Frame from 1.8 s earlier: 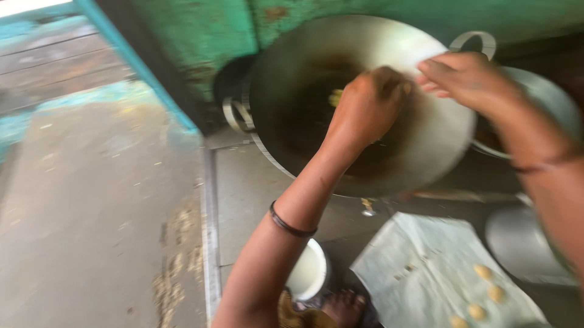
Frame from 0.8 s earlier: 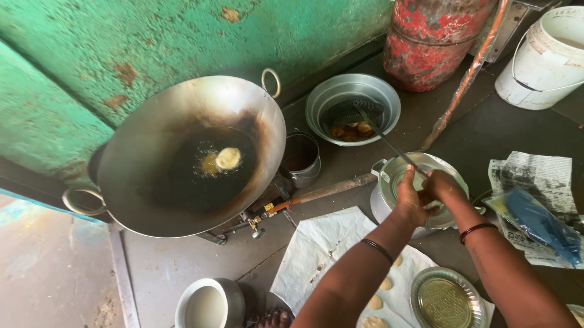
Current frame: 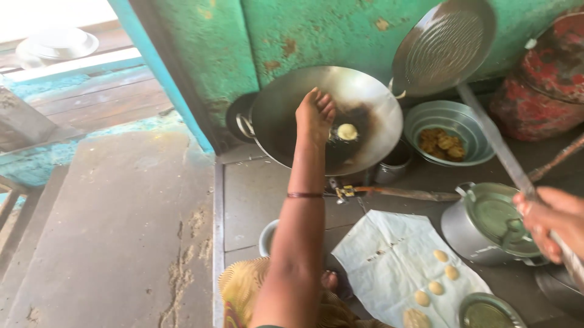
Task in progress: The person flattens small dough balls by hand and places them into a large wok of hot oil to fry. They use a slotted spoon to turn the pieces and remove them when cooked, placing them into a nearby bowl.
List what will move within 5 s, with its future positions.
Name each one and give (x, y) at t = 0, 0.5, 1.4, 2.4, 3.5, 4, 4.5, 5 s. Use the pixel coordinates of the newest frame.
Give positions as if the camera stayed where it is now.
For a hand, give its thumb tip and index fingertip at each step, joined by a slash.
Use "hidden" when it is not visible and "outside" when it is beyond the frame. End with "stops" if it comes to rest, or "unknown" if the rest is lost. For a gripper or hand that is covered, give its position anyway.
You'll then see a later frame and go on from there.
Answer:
long-handled metal slotted spoon: (454, 73) (385, 122) (385, 125) (362, 126) (339, 126) (376, 107) (365, 117) (371, 126)
left hand: (316, 89)/(323, 91) (297, 115)/(303, 115) (295, 117)/(298, 115) (273, 118)/(276, 115) (276, 119)/(278, 118) (266, 119)/(268, 118) stops
right hand: (523, 207)/(516, 204) (440, 225)/(442, 228) (444, 235)/(444, 235) (450, 260)/(447, 249) (416, 236)/(411, 226) (428, 223)/(427, 213) (419, 225)/(420, 223) (415, 225)/(415, 224)

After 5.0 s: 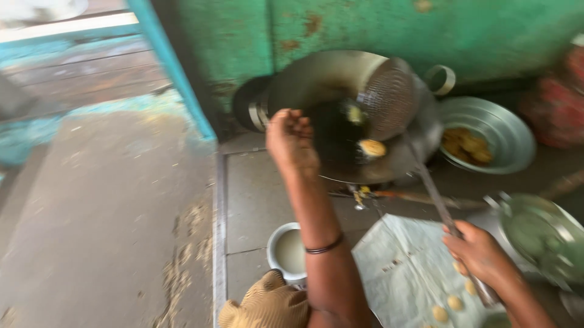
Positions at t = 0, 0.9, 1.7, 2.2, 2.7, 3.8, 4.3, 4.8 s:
long-handled metal slotted spoon: (400, 120) (417, 110) (371, 115) (390, 102) (368, 120) (407, 116) (358, 120) (336, 114)
round flattened dough piece: (371, 148) (371, 148) (371, 148) (371, 148) (371, 148) (371, 148) (317, 105) (299, 110)
round flattened dough piece: (354, 114) (354, 114) (354, 114) (354, 114) (354, 114) (354, 114) (334, 97) (308, 94)
left hand: (282, 111)/(285, 111) (276, 111)/(281, 108) (277, 112)/(281, 110) (276, 111)/(280, 108) (274, 113)/(279, 110) (271, 113)/(275, 110) (242, 121)/(249, 119) (211, 141)/(216, 135)
right hand: (443, 237)/(442, 234) (466, 235)/(466, 233) (437, 243)/(433, 235) (450, 242)/(448, 235) (441, 248)/(438, 243) (454, 227)/(447, 228) (405, 218)/(396, 217) (372, 238)/(372, 227)

